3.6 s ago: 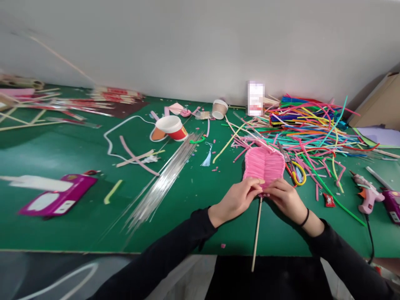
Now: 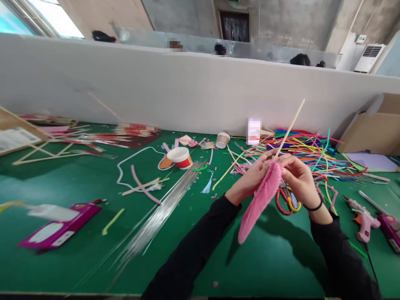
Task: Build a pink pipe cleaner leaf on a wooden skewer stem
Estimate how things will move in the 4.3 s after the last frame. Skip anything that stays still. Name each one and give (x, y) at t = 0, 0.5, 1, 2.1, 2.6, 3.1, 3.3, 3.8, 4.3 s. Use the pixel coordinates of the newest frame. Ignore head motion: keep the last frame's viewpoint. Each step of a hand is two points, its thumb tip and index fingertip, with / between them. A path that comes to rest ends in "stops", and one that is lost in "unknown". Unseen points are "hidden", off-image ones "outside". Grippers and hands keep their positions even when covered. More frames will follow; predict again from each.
pink pipe cleaner leaf on a wooden skewer: (262, 198) (271, 191) (281, 191) (274, 182) stops
left hand: (277, 162)/(280, 151) (271, 167)/(266, 156) (276, 169)/(270, 158) (275, 175)/(264, 161) (276, 168)/(266, 148) (277, 167)/(268, 152) (277, 167)/(268, 152) (277, 174)/(274, 154) (275, 174)/(274, 154)
right hand: (280, 170)/(278, 170) (275, 167)/(272, 167) (285, 169)/(280, 170) (280, 173)/(272, 167) (287, 168)/(285, 163) (286, 168)/(279, 167) (285, 169)/(278, 166) (281, 171)/(274, 173) (282, 167)/(280, 160)

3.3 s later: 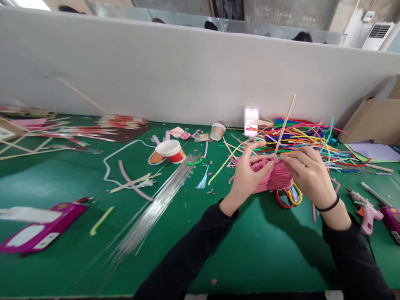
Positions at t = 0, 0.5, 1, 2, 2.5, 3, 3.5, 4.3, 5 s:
pink pipe cleaner leaf on a wooden skewer: (274, 175) (272, 179) (273, 177) (268, 181) (268, 181) (268, 176) (269, 176) (269, 180) (268, 180)
left hand: (276, 161)/(266, 144) (276, 168)/(273, 146) (274, 168)/(273, 146) (265, 168)/(272, 169) (268, 168)/(274, 167) (270, 165)/(268, 153) (271, 164)/(269, 152) (267, 168)/(271, 151) (265, 169)/(271, 153)
right hand: (286, 163)/(278, 160) (281, 165)/(274, 167) (282, 161)/(280, 153) (274, 172)/(273, 164) (273, 166)/(277, 167) (280, 164)/(278, 161) (276, 164)/(275, 158) (273, 164)/(276, 167) (272, 167)/(274, 167)

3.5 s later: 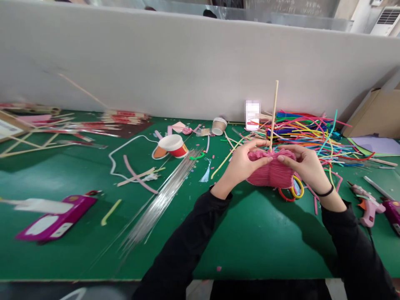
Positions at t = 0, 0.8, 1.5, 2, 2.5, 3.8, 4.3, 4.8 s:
left hand: (273, 157)/(271, 146) (269, 162)/(273, 145) (267, 162)/(273, 147) (268, 161)/(274, 145) (272, 161)/(273, 146) (274, 167)/(277, 148) (272, 159)/(273, 152) (268, 151)/(272, 146)
right hand: (278, 157)/(277, 152) (275, 158)/(278, 161) (274, 160)/(276, 161) (276, 158)/(279, 155) (277, 159)/(282, 156) (280, 157)/(284, 158) (276, 158)/(277, 153) (276, 159)/(279, 159)

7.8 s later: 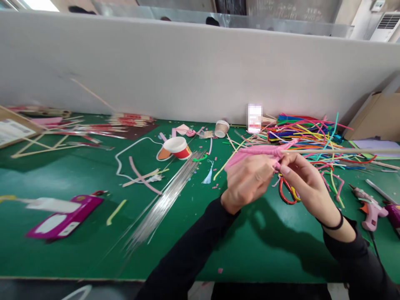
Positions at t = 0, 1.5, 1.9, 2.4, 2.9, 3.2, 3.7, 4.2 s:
pink pipe cleaner leaf on a wooden skewer: (256, 155) (276, 181) (274, 183) (273, 182) (278, 181) (280, 182) (281, 188) (282, 187)
left hand: (274, 168)/(278, 166) (278, 154)/(265, 140) (273, 156)/(270, 142) (271, 156)/(267, 143) (276, 164)/(280, 150) (275, 159)/(279, 148) (279, 162)/(282, 152) (277, 162)/(282, 148)
right hand: (281, 166)/(282, 171) (283, 160)/(282, 162) (281, 160)/(281, 162) (280, 160)/(281, 162) (278, 165)/(280, 166) (280, 163)/(274, 162) (288, 158)/(281, 163) (286, 161)/(281, 161)

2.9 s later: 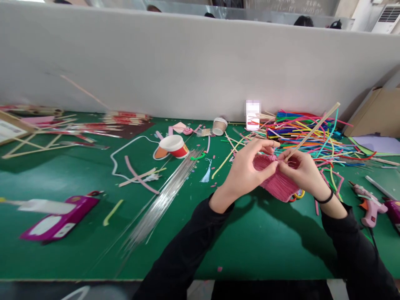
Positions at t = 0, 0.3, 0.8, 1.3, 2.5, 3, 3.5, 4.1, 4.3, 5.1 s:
pink pipe cleaner leaf on a wooden skewer: (277, 179) (279, 180) (280, 186) (281, 185) (276, 179) (275, 172) stops
left hand: (274, 161)/(278, 147) (273, 156)/(278, 145) (278, 160)/(281, 149) (276, 159)/(281, 145) (279, 162)/(279, 146) (278, 160)/(273, 142) (272, 159)/(270, 144) (272, 165)/(269, 148) stops
right hand: (277, 163)/(279, 164) (279, 160)/(272, 159) (287, 155)/(280, 160) (286, 158)/(280, 158) (280, 166)/(275, 156) (280, 164)/(276, 160) (279, 163)/(276, 160) (275, 170)/(271, 164) (275, 166)/(272, 161) (272, 166)/(272, 164)

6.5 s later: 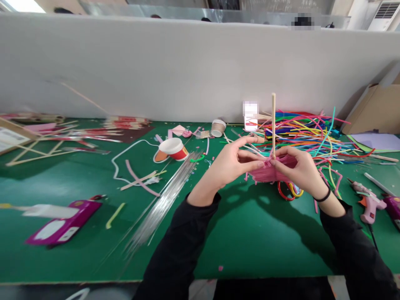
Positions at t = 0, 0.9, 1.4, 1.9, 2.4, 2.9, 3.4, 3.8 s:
pink pipe cleaner leaf on a wooden skewer: (271, 171) (266, 146) (241, 117) (250, 123) (245, 123) (234, 116) (234, 117) (228, 113)
left hand: (268, 163)/(265, 142) (251, 133)/(261, 138) (227, 126)/(224, 115) (236, 134)/(233, 119) (252, 139)/(248, 134) (241, 133)/(241, 121) (242, 133)/(239, 121) (243, 136)/(240, 122)
right hand: (272, 161)/(272, 159) (268, 170)/(257, 176) (272, 160)/(277, 150) (254, 168)/(257, 176) (256, 174)/(259, 170) (278, 154)/(272, 158) (277, 156)/(275, 159) (285, 148)/(275, 157)

